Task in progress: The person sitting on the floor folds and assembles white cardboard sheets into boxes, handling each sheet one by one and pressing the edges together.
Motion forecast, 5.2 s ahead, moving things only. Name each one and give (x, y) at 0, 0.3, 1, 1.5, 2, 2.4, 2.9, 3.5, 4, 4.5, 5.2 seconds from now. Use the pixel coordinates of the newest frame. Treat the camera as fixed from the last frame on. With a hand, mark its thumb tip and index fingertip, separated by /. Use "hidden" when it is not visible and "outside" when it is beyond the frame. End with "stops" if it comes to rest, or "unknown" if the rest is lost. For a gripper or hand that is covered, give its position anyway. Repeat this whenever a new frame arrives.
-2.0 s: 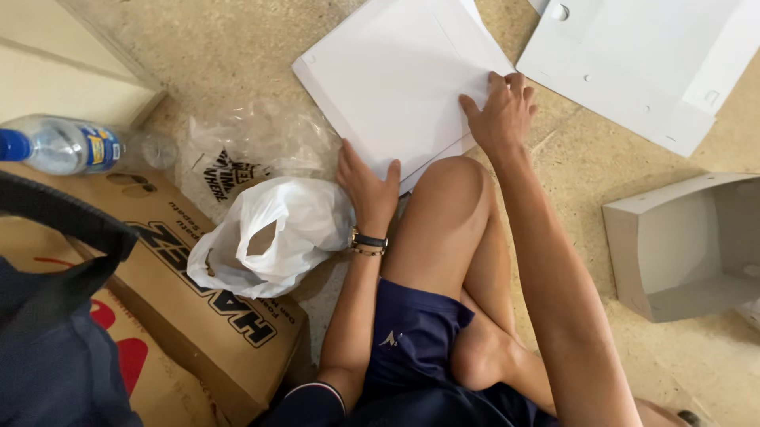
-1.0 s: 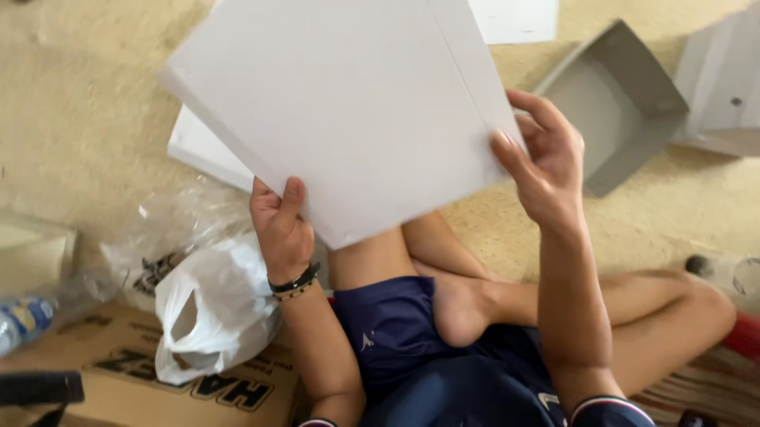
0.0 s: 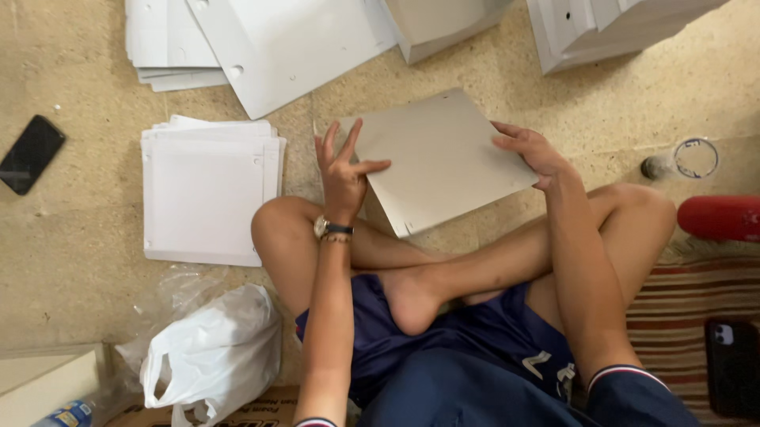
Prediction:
white and grey cardboard lid sheet: (437, 160) (443, 136) (436, 138) (435, 137) (426, 119) (440, 92) (412, 124) (442, 143) (439, 138) (445, 154) (442, 153)
left hand: (366, 157)/(390, 163) (377, 143)/(362, 118) (392, 157)/(390, 116) (385, 138)/(363, 94) (429, 132)/(434, 136) (425, 121)/(417, 145) (369, 141)/(339, 121) (407, 145)/(380, 123) (403, 145)/(371, 123) (500, 87)/(502, 76) (480, 88)/(488, 86)
right hand: (496, 141)/(488, 125) (496, 151)/(501, 130) (454, 152)/(484, 132) (484, 155)/(488, 141) (475, 159)/(482, 141) (461, 176)/(473, 149) (499, 147)/(510, 123) (509, 118)/(521, 104) (508, 112)/(517, 102) (504, 115)/(505, 100) (501, 117)/(501, 97)

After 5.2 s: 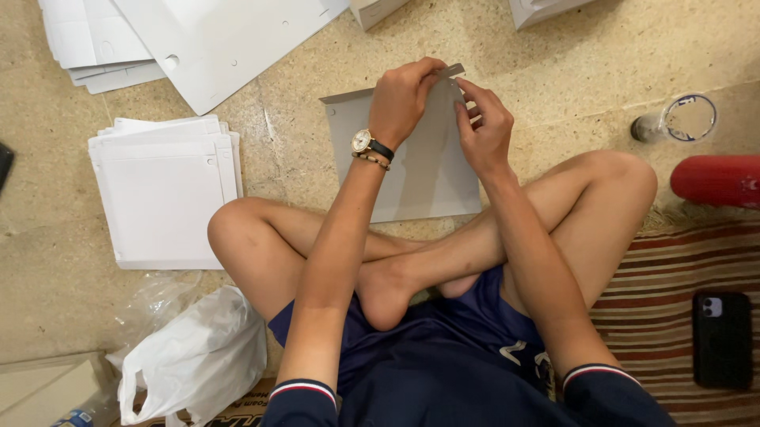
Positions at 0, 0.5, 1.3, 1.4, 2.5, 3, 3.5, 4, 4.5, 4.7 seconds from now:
white and grey cardboard lid sheet: (401, 149) (401, 150) (402, 151) (403, 151) (408, 148) (406, 150) (401, 149) (401, 149) (383, 136) (368, 87)
left hand: (434, 74)/(443, 70) (429, 82)/(453, 70) (452, 69)/(460, 73) (443, 72)/(457, 78) (453, 87)/(453, 76) (456, 97)/(457, 86) (456, 98)/(456, 87) (448, 98)/(451, 76) (453, 92)/(452, 63) (453, 99)/(457, 61)
right hand: (461, 104)/(458, 82) (467, 97)/(468, 89) (470, 98)/(466, 88) (468, 99)/(466, 89) (468, 94)/(468, 86) (467, 90)/(467, 94) (460, 92)/(459, 91) (457, 94)/(456, 95) (457, 112)/(453, 83) (466, 117)/(455, 90)

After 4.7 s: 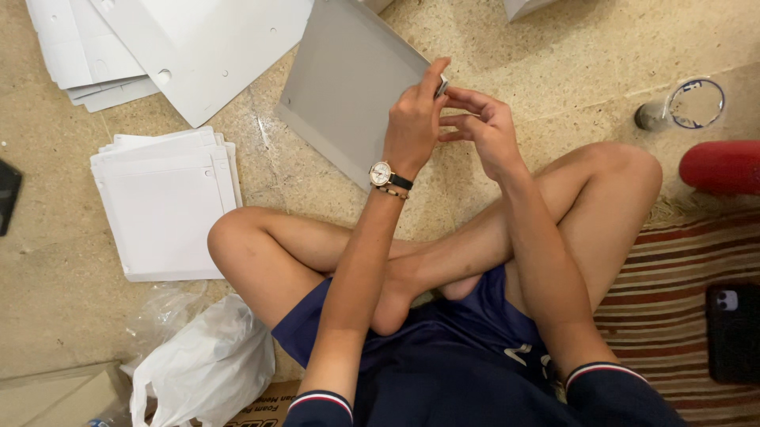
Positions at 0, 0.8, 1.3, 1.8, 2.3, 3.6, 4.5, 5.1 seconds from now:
white and grey cardboard lid sheet: (356, 93) (346, 130) (365, 125) (368, 123) (369, 123) (388, 141) (375, 134) (383, 121)
left hand: (444, 99)/(445, 61) (425, 170)/(425, 162) (425, 177)/(427, 162) (424, 178)/(422, 175) (426, 176)/(423, 177) (349, 204)/(356, 202) (376, 203)/(371, 202) (399, 189)/(389, 188)
right hand: (457, 117)/(445, 90) (428, 164)/(435, 160) (439, 175)/(441, 173) (437, 175)/(438, 172) (438, 172)/(442, 170) (376, 206)/(368, 203) (400, 198)/(392, 198) (408, 188)/(408, 187)

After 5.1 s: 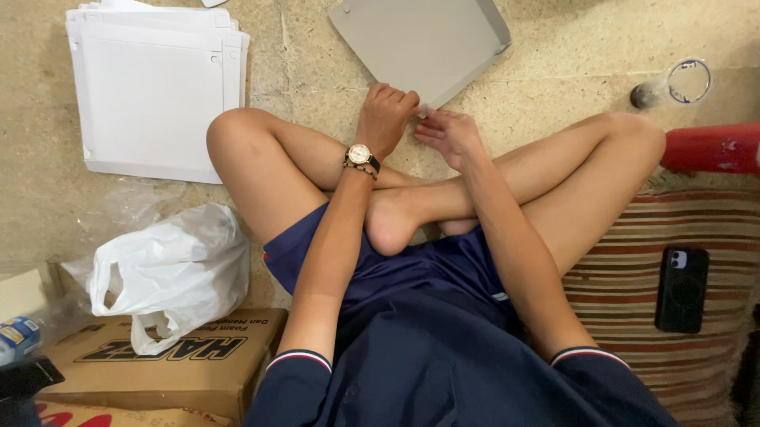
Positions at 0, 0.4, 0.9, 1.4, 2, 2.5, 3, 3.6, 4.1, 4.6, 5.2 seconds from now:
white and grey cardboard lid sheet: (420, 32) (416, 29) (412, 26) (411, 31) (403, 38) (394, 34) (411, 50) (448, 67) (455, 68) (447, 60) (440, 54)
left hand: (421, 109)/(411, 106) (419, 108)/(421, 102) (415, 104)/(419, 93) (413, 103)/(427, 97) (420, 105)/(430, 98) (422, 110)/(420, 100) (400, 127)/(399, 121) (395, 128)/(395, 123) (394, 126)/(397, 124) (395, 120)/(399, 124) (404, 130)/(397, 127)
right hand: (428, 111)/(425, 115) (427, 112)/(421, 115) (422, 106)/(418, 115) (425, 99)/(423, 112) (427, 98)/(422, 109) (425, 104)/(419, 111) (416, 123)/(417, 121) (410, 128)/(411, 123) (410, 128)/(411, 124) (412, 120)/(414, 125) (413, 128)/(416, 128)

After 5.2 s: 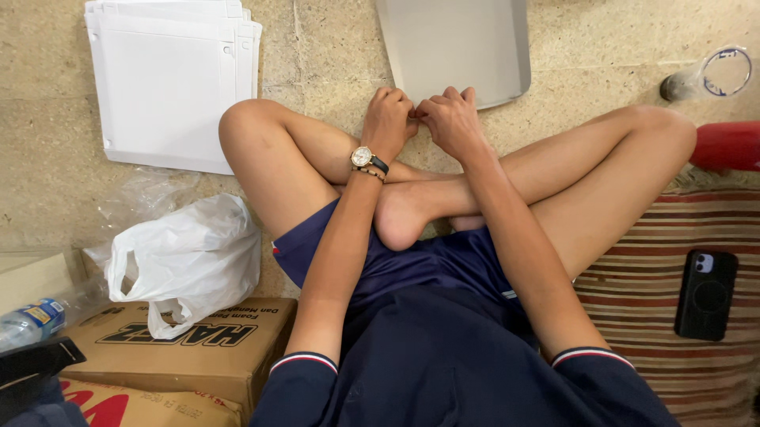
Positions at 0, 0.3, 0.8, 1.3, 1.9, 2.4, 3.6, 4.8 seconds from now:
white and grey cardboard lid sheet: (454, 42) (437, 37) (447, 62) (451, 46) (435, 38) (426, 39) (441, 30) (402, 14)
left hand: (415, 122)/(408, 118) (415, 114)/(400, 87) (379, 94)/(361, 65) (380, 100)/(364, 54) (395, 94)/(393, 111) (358, 111)/(391, 86) (415, 110)/(413, 110) (419, 92)/(423, 87)
right hand: (424, 119)/(427, 119) (442, 111)/(443, 117) (443, 136)/(448, 106) (449, 125)/(435, 108) (481, 100)/(479, 106) (483, 99)/(485, 90) (436, 111)/(438, 115) (429, 97)/(421, 100)

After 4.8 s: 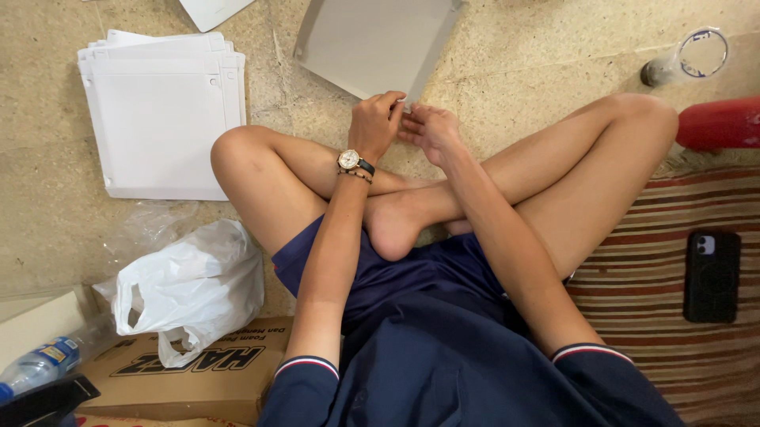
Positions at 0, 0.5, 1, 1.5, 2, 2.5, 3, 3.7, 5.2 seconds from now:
white and grey cardboard lid sheet: (378, 30) (378, 28) (368, 36) (361, 44) (356, 43) (396, 46) (424, 44) (411, 45) (368, 81)
left hand: (402, 103)/(405, 98) (398, 106)/(406, 93) (400, 110)/(410, 98) (403, 114)/(409, 97) (398, 117)/(395, 106) (382, 126)/(384, 131) (393, 120)/(395, 121) (371, 115)/(378, 105) (439, 103)/(435, 104)
right hand: (413, 106)/(407, 109) (413, 104)/(409, 111) (413, 103)/(408, 111) (410, 102)/(406, 109) (411, 116)/(402, 113) (412, 104)/(409, 115) (414, 115)/(415, 116) (435, 118)/(433, 92) (451, 107)/(452, 108)

